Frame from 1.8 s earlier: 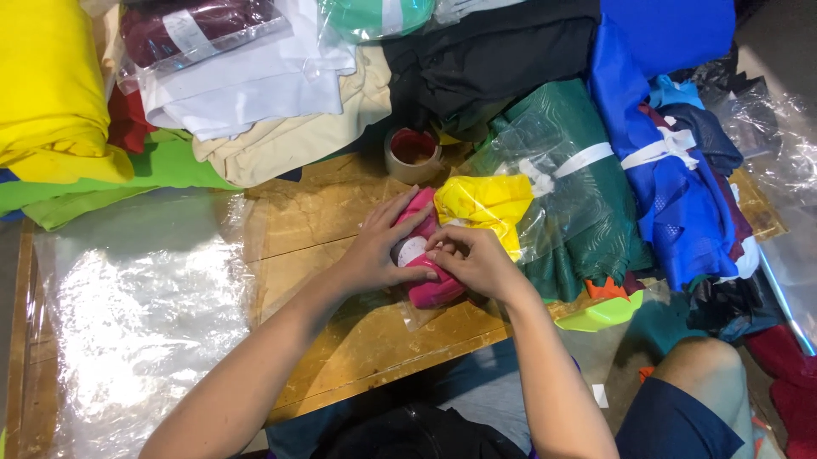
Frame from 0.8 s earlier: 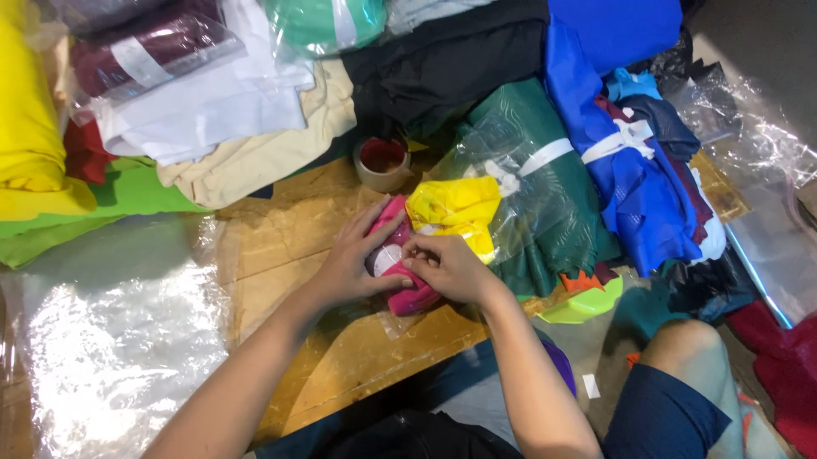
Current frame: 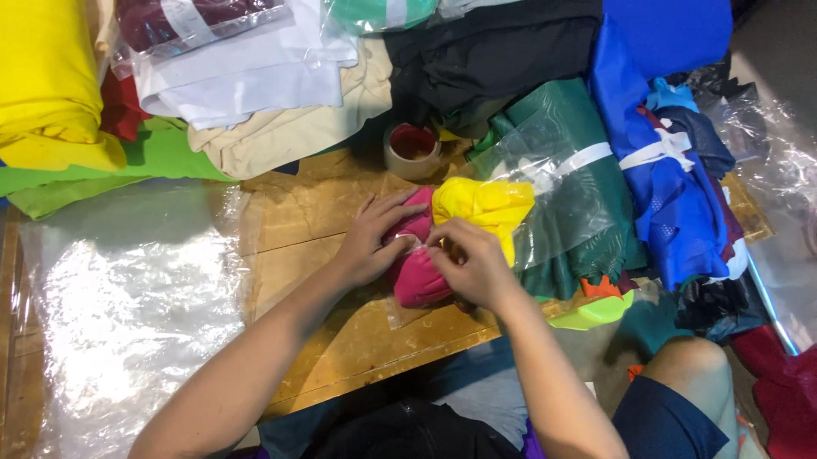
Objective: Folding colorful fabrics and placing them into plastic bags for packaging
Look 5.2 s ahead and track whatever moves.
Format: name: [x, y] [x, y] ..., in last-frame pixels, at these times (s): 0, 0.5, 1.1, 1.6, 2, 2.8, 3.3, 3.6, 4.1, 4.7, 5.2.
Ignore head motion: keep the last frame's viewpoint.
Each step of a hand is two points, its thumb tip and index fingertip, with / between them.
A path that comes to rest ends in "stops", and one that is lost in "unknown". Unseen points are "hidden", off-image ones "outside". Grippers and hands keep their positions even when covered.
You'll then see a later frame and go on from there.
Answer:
empty clear plastic bag: [322, 268] [322, 268] [322, 268] [322, 268] [322, 268] [322, 268] [314, 279] [222, 294] [210, 310] stops
left hand: [416, 238]/[429, 205] [413, 230]/[427, 208] [417, 229]/[429, 210] [411, 224]/[429, 209] [410, 224]/[428, 209] [412, 229]/[428, 211] [491, 350]/[497, 325] [474, 355]/[486, 338] [392, 256]/[402, 247] [473, 319]/[473, 303] [427, 274]/[427, 256]
right hand: [432, 251]/[424, 247] [420, 253]/[415, 248] [420, 248]/[421, 249] [418, 246]/[419, 250] [418, 246]/[423, 252] [418, 250]/[412, 245] [407, 268]/[407, 269] [338, 294]/[339, 279] [366, 293]/[360, 282] [519, 287]/[509, 244] [493, 274]/[497, 266]

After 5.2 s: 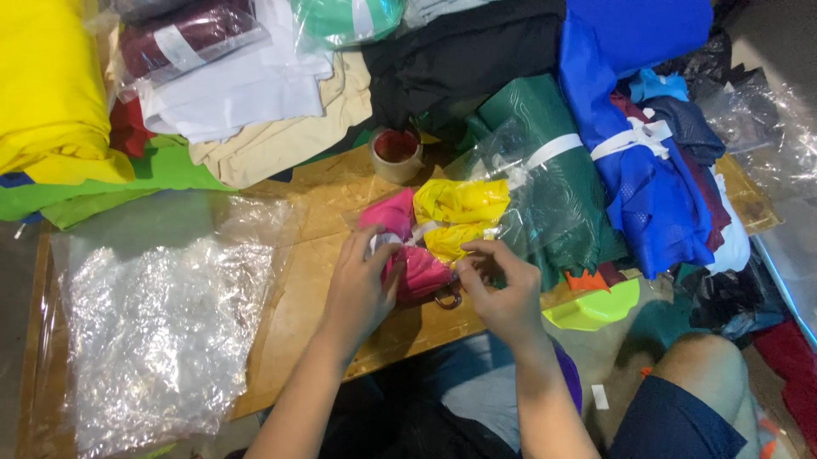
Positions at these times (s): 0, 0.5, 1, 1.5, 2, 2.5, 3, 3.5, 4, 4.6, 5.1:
left hand: [401, 266]/[401, 249] [409, 247]/[408, 225] [413, 238]/[411, 206] [407, 216]/[406, 212] [412, 244]/[415, 231] [421, 266]/[423, 247] [423, 263]/[424, 256] [424, 267]/[423, 251] [429, 264]/[423, 262] [419, 262]/[416, 256] [418, 264]/[419, 260]
right hand: [459, 262]/[461, 253] [430, 271]/[425, 258] [435, 256]/[430, 244] [426, 234]/[432, 229] [451, 247]/[457, 240] [442, 264]/[458, 227] [446, 260]/[455, 238] [455, 248]/[461, 224] [439, 260]/[434, 253] stops

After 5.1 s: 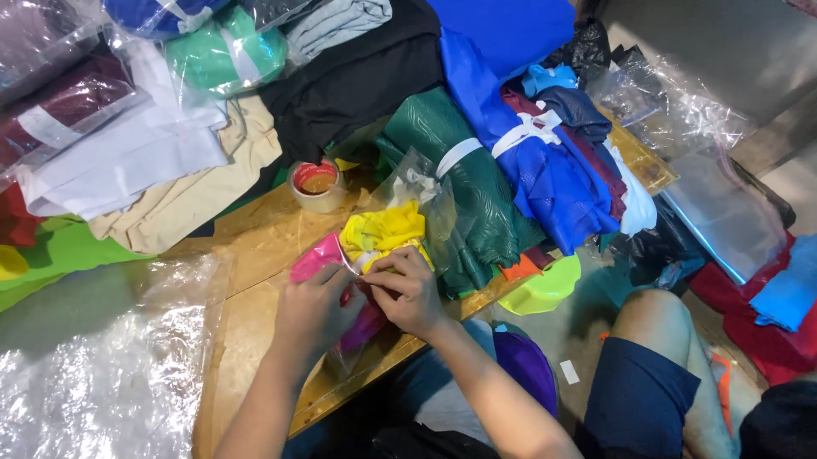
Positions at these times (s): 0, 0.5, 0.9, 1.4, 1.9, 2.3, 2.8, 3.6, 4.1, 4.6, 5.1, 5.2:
left hand: [353, 290]/[352, 285] [354, 288]/[352, 283] [354, 287]/[353, 286] [355, 285]/[352, 283] [357, 289]/[351, 285] [354, 286]/[350, 284] [353, 282]/[350, 284] [368, 296]/[366, 299] [309, 284]/[278, 243] [336, 284]/[336, 270] [351, 301]/[342, 272] [352, 302]/[342, 270]
right hand: [372, 276]/[365, 280] [373, 276]/[370, 284] [372, 277]/[368, 283] [372, 277]/[368, 283] [372, 274]/[370, 285] [372, 274]/[368, 282] [366, 276]/[361, 279] [369, 302]/[367, 286] [386, 292]/[380, 280] [363, 282]/[361, 282] [351, 286]/[349, 285] [351, 285]/[348, 284]

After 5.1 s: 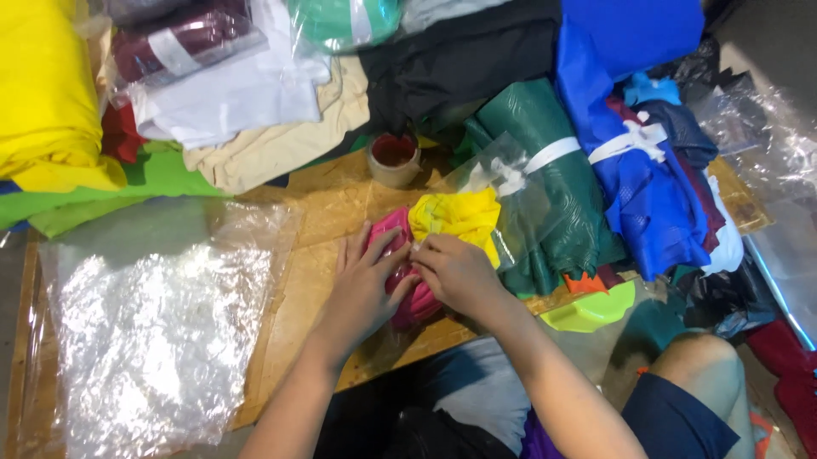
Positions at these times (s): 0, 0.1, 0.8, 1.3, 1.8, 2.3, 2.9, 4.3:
clear bag with pink and yellow fabric bundles: [440, 242] [438, 243] [442, 244] [445, 243] [438, 244] [433, 241] [432, 242] [424, 241]
left hand: [415, 279]/[409, 249] [417, 280]/[410, 247] [420, 272]/[415, 246] [422, 250]/[407, 240] [420, 255]/[393, 247] [417, 250]/[391, 244] [416, 252]/[403, 239] [407, 299]/[390, 258]
right hand: [416, 264]/[414, 263] [416, 264]/[413, 262] [443, 252]/[442, 250] [458, 267]/[466, 206] [425, 259]/[435, 222] [443, 249]/[454, 211] [440, 244]/[440, 219] [403, 267]/[401, 263]

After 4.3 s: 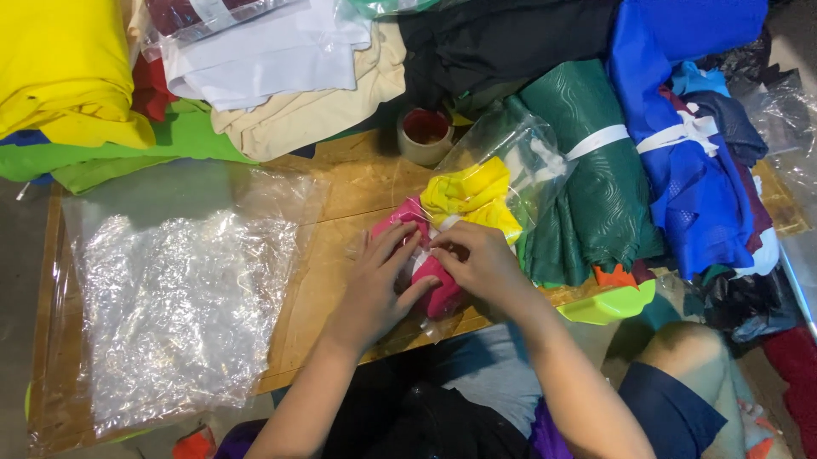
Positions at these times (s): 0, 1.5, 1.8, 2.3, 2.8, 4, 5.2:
clear bag with pink and yellow fabric bundles: [457, 224] [453, 227] [458, 225] [459, 223] [461, 225] [460, 228] [424, 276]
left hand: [436, 282]/[420, 239] [432, 294]/[419, 241] [425, 290]/[418, 246] [418, 271]/[422, 253] [404, 271]/[412, 267] [418, 254]/[420, 229] [409, 234]/[390, 190]
right hand: [433, 250]/[431, 245] [422, 258]/[421, 261] [418, 257]/[426, 263] [440, 236]/[437, 238] [442, 244]/[441, 235] [424, 266]/[425, 259] [427, 278]/[423, 242]

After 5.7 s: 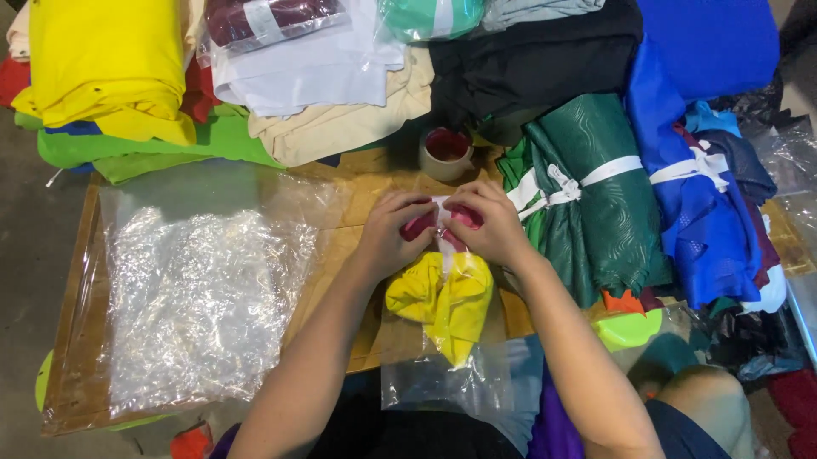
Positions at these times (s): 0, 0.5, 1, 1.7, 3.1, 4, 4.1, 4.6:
left hand: [432, 231]/[437, 208] [434, 220]/[440, 214] [437, 216]/[438, 214] [435, 213]/[431, 209] [437, 212]/[435, 212] [429, 211]/[432, 210] [429, 212]/[432, 212] [436, 216]/[440, 211]

